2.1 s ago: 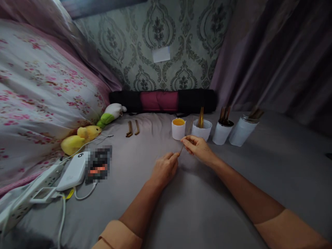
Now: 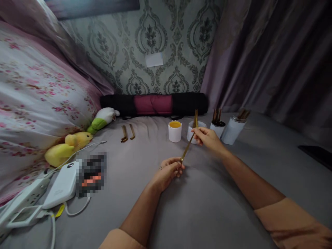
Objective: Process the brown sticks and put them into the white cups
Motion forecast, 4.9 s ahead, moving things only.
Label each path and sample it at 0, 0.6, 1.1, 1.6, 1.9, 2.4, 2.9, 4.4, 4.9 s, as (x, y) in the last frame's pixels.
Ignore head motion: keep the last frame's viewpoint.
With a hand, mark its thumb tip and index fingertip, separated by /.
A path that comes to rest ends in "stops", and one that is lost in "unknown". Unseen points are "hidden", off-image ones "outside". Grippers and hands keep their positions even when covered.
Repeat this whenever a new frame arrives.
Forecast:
golden-brown stick: (189, 145) (191, 146) (202, 128) (211, 110) (208, 112) (205, 117) (201, 120) stops
left hand: (183, 165)/(184, 160) (182, 164)/(182, 160) (170, 154)/(174, 155) stops
right hand: (194, 129)/(191, 132) (201, 126)/(201, 130) (219, 107)/(217, 111) (228, 87)/(224, 92) (216, 92)/(213, 96) (205, 100)/(205, 104) (200, 106)/(199, 110) (199, 111)/(197, 114) (199, 113)/(197, 115)

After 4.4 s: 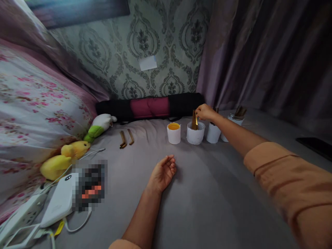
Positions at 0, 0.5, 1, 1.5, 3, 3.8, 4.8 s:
right hand: (196, 112)/(194, 114) (196, 113)/(195, 115) (198, 110)/(196, 111) (202, 105)/(198, 105) (184, 141)/(183, 150) (185, 146)/(183, 151) (184, 146)/(182, 151)

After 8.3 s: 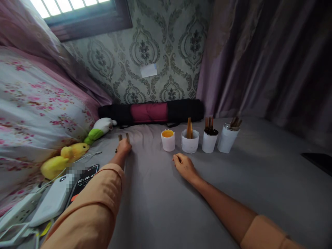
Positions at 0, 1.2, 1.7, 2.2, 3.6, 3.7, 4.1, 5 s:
golden-brown stick: hidden hidden (126, 138) (135, 141) (149, 151) (150, 151) (149, 148) (167, 146)
left hand: (129, 145)/(128, 144) (129, 145)/(128, 144) (130, 143)/(129, 143) (139, 140)/(138, 141) (157, 156)/(159, 155) (157, 156)/(160, 156) (160, 161)/(162, 158) (165, 168)/(170, 164)
right hand: (175, 156)/(173, 161) (175, 156)/(174, 162) (175, 156)/(173, 161) (175, 156)/(173, 161) (174, 156)/(172, 161) (174, 156)/(172, 161) (174, 157)/(172, 162) (171, 156)/(169, 156)

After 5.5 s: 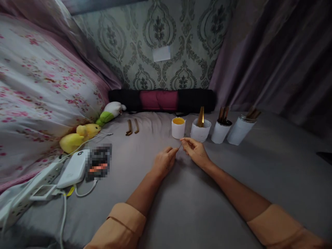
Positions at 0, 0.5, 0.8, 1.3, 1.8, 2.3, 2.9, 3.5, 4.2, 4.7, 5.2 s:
golden-brown stick: (182, 144) (185, 141) (186, 141) (187, 140) (188, 139) (190, 139) (190, 141) (195, 143) (197, 141) (212, 132) (226, 113)
left hand: (177, 154)/(182, 152) (175, 155)/(181, 152) (176, 155)/(180, 153) (175, 154)/(180, 154) (177, 155)/(178, 154) (182, 155)/(182, 152) (186, 160)/(188, 157) (186, 162)/(189, 158) (184, 157)/(185, 156) (176, 152)/(179, 151) (175, 151)/(177, 150)
right hand: (183, 142)/(180, 141) (185, 140)/(181, 142) (185, 141)/(182, 143) (184, 141)/(182, 145) (185, 141)/(182, 143) (188, 139)/(185, 142) (190, 136)/(187, 138) (210, 121)/(205, 124) (211, 123)/(211, 127) (232, 112)/(231, 115) (255, 95)/(252, 97)

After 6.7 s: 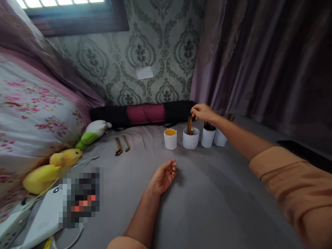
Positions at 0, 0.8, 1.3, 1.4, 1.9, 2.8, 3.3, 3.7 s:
right hand: (192, 111)/(190, 113) (186, 116)/(185, 118) (186, 117)/(185, 118) (186, 117)/(185, 118) (185, 115)/(184, 117) (187, 116)/(186, 116) stops

